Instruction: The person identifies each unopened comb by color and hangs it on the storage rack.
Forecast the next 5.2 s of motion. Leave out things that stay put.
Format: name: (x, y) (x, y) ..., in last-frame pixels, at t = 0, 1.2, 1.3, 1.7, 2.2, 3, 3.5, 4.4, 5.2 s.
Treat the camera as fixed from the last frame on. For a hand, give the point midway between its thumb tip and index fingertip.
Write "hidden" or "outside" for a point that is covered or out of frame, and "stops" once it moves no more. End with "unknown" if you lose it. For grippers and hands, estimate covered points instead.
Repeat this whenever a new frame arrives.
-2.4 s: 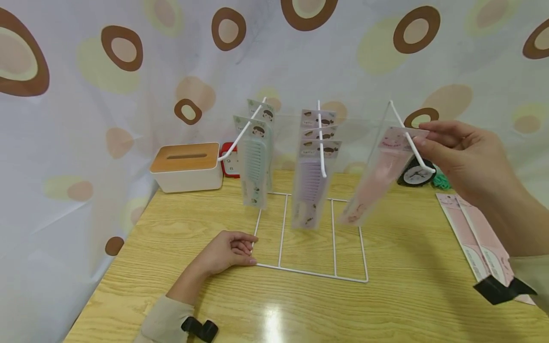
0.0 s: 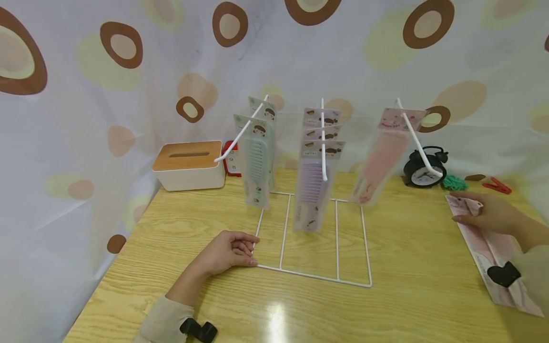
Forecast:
packaged pink comb: (477, 243) (476, 247) (472, 244) (449, 231) (415, 225) (393, 178) (387, 178) stops
packaged pink comb: (504, 250) (504, 250) (504, 250) (504, 250) (504, 250) (504, 250) (504, 250) (520, 266) (505, 274)
right hand: (449, 205) (469, 175) (480, 172) (500, 188) (455, 165) (435, 141) (445, 153) (473, 212) (468, 216)

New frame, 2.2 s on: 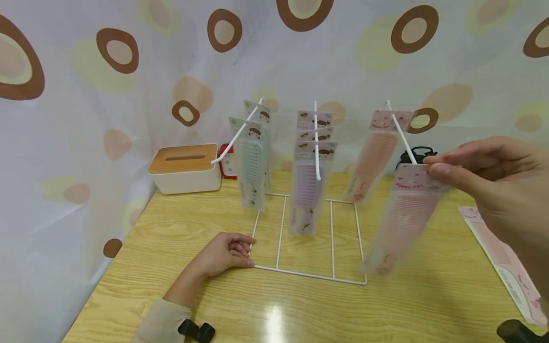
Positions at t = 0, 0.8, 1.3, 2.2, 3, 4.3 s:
packaged pink comb: (404, 220) (384, 177) (379, 177) stops
packaged pink comb: (502, 257) (502, 257) (502, 257) (503, 258) (491, 266) (424, 233)
right hand: (441, 164) (422, 141) (433, 153) (462, 209) (457, 213) (466, 171)

